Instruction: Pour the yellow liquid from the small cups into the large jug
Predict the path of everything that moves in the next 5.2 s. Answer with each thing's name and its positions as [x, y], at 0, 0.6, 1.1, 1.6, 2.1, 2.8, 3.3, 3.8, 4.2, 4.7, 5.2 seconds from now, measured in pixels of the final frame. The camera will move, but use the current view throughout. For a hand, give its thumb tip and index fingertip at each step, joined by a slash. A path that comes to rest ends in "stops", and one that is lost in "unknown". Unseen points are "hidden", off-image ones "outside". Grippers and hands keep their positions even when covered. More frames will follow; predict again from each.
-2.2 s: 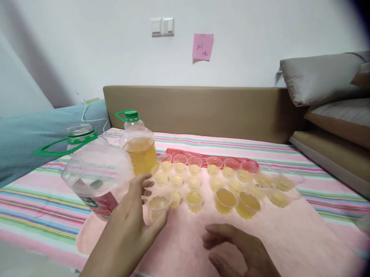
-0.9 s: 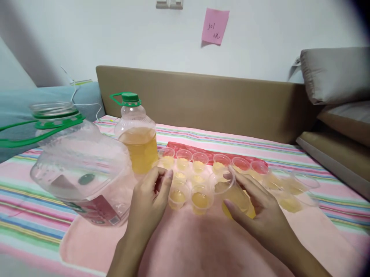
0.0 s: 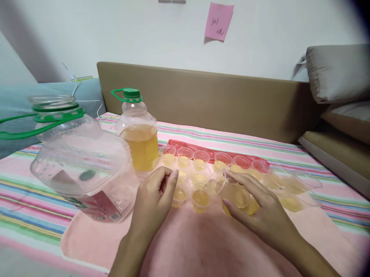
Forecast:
small clear plastic cup: [228, 192] [224, 192] [220, 189] [212, 191] [208, 186] [211, 187] [211, 188] [208, 186] stops
left hand: [176, 173]/[175, 184] [179, 174]/[179, 185] [187, 181]/[195, 178] [209, 207]/[206, 177] [205, 194]/[204, 175] [204, 194]/[205, 174] [206, 196]/[207, 173] [206, 197]/[202, 170] stops
right hand: [226, 198]/[225, 176] [223, 200]/[219, 178] [223, 197]/[214, 177] [217, 197]/[209, 176] [210, 193]/[211, 168] [215, 199]/[228, 158] [218, 195]/[223, 162] [226, 193]/[258, 150] [226, 195]/[236, 156] [230, 192]/[242, 153] [228, 197]/[252, 151]

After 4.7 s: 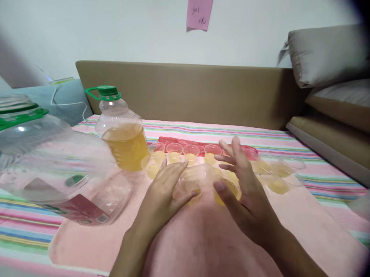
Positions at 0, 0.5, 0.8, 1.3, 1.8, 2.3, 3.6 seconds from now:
small clear plastic cup: [195, 179] [195, 178] [196, 178] [194, 177] [193, 176] [189, 170] [202, 190]
left hand: [194, 190]/[189, 164] [195, 190]/[190, 164] [195, 189]/[189, 163] [195, 189]/[188, 163] [195, 189]/[188, 162] [195, 186]/[183, 158] [179, 184]/[199, 167]
right hand: [212, 183]/[220, 143] [209, 188]/[228, 140] [212, 184]/[216, 145] [211, 184]/[217, 146] [217, 179]/[224, 140] [216, 181]/[216, 145] [195, 198]/[198, 171]

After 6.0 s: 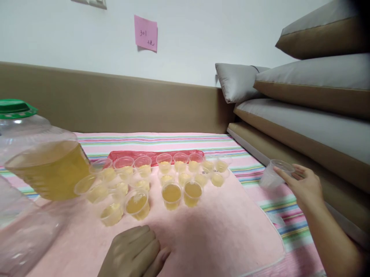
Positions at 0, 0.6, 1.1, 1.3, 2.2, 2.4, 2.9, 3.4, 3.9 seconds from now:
small clear plastic cup: [112, 212] [112, 212] [112, 212] [112, 212] [108, 215] [106, 216] [90, 225] [136, 238] [179, 198]
left hand: [161, 245]/[156, 267] [165, 247]/[159, 270] [162, 249]/[155, 276] [145, 252]/outside [114, 217]/[92, 200] [111, 218]/[89, 200] [93, 232]/[64, 206] [135, 258]/[113, 213] [132, 222]/[114, 204]

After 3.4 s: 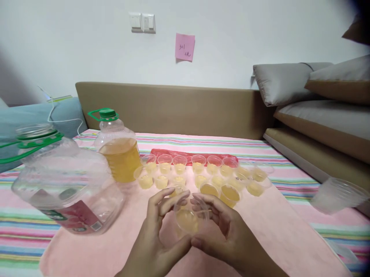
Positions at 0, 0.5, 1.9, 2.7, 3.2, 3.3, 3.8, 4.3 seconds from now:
small clear plastic cup: [189, 217] [222, 193] [227, 192] [201, 184] [194, 184] [193, 184] [192, 189] [192, 188]
left hand: [190, 232]/[172, 193] [176, 207]/[161, 189] [183, 203]/[168, 183] [156, 181]/[160, 180] [174, 209]/[167, 188] [174, 210]/[168, 190] [176, 207]/[172, 193] [176, 208]/[173, 193]
right hand: [190, 242]/[191, 198] [221, 201]/[224, 177] [227, 196]/[229, 174] [193, 187]/[198, 167] [185, 194]/[186, 170] [185, 195]/[186, 172] [186, 195]/[183, 174] [188, 194]/[182, 174]

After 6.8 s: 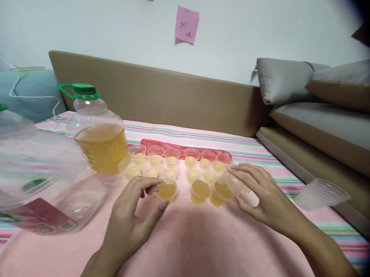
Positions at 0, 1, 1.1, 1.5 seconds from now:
small clear plastic cup: [238, 183] [238, 175] [236, 175] [234, 176]
left hand: [164, 196]/[162, 183] [238, 190]/[224, 165] [235, 190]/[223, 165] [233, 192]/[224, 169]
right hand: [241, 195]/[227, 173] [251, 179]/[251, 154] [252, 176]/[249, 158] [250, 174]/[260, 147]

